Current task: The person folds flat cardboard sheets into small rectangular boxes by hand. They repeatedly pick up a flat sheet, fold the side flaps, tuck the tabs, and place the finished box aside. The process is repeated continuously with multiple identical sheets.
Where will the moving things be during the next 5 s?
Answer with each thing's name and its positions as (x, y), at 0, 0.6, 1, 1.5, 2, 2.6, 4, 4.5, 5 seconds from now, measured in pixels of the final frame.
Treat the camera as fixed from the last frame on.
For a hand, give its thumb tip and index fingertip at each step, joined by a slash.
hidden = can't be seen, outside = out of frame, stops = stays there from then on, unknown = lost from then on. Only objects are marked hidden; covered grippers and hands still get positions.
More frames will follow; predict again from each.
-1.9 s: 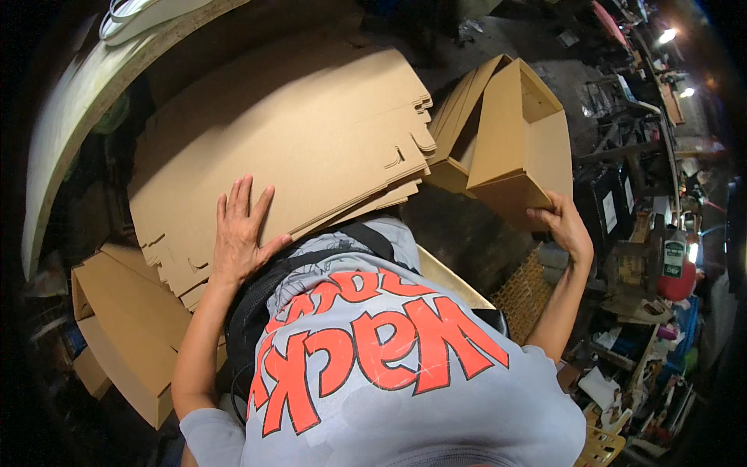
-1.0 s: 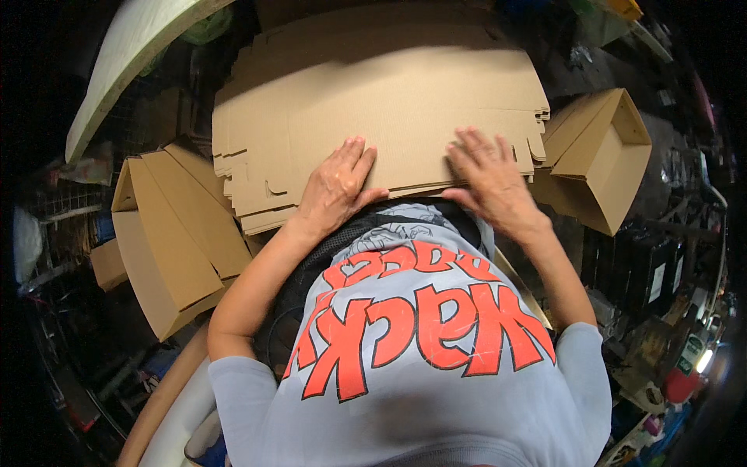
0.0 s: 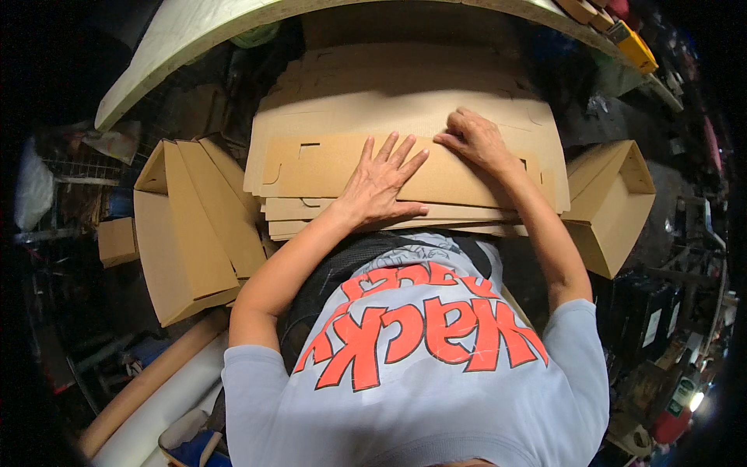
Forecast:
die-cut cardboard box blank: (403, 134) (399, 144) (403, 160) (409, 131) (425, 138) (405, 113) (402, 105) (389, 95) (390, 98)
left hand: (425, 209)/(427, 150) (433, 208)/(425, 155) (428, 207)/(412, 176) (436, 176)/(451, 134) (337, 152)/(354, 134) (363, 130)/(357, 121) (392, 126)/(393, 101) (400, 137)/(395, 132) (392, 161)/(379, 143)
right hand: (438, 136)/(452, 128) (411, 65)/(430, 57) (426, 190)/(434, 157) (457, 70)/(476, 72) (539, 97)/(527, 76) (472, 116)/(467, 105) (452, 227)/(436, 190) (451, 140)/(452, 108) (425, 150)/(439, 133)

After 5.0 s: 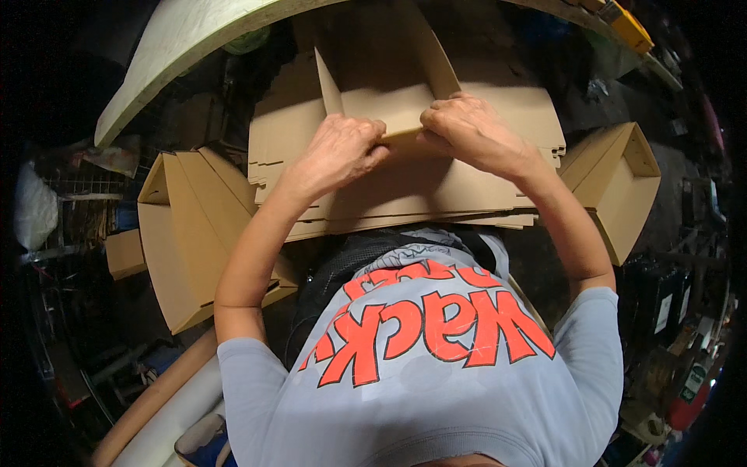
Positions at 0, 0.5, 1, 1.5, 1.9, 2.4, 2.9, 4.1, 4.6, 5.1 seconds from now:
left hand: (388, 157)/(374, 140) (390, 179)/(375, 145) (396, 179)/(377, 146) (394, 178)/(376, 154) (389, 174)/(356, 167) (389, 174)/(356, 168) (387, 172)/(361, 166) (450, 148)/(438, 130) (449, 157)/(425, 128) (448, 161)/(420, 134)
right hand: (420, 144)/(434, 125) (412, 182)/(422, 144) (414, 182)/(426, 147) (414, 182)/(431, 153) (414, 180)/(448, 153) (411, 181)/(441, 158) (410, 179)/(438, 153) (473, 155)/(466, 138) (464, 161)/(468, 146) (460, 171)/(463, 154)

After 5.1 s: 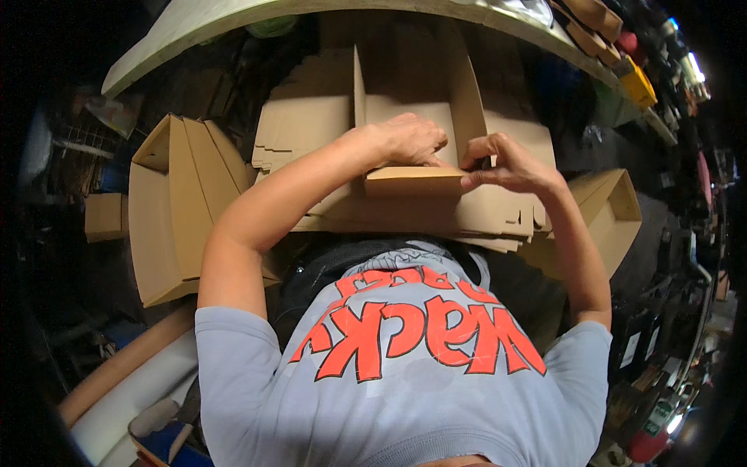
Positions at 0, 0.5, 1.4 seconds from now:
left hand: (451, 178)/(427, 149) (451, 176)/(422, 148) (429, 162)/(406, 145)

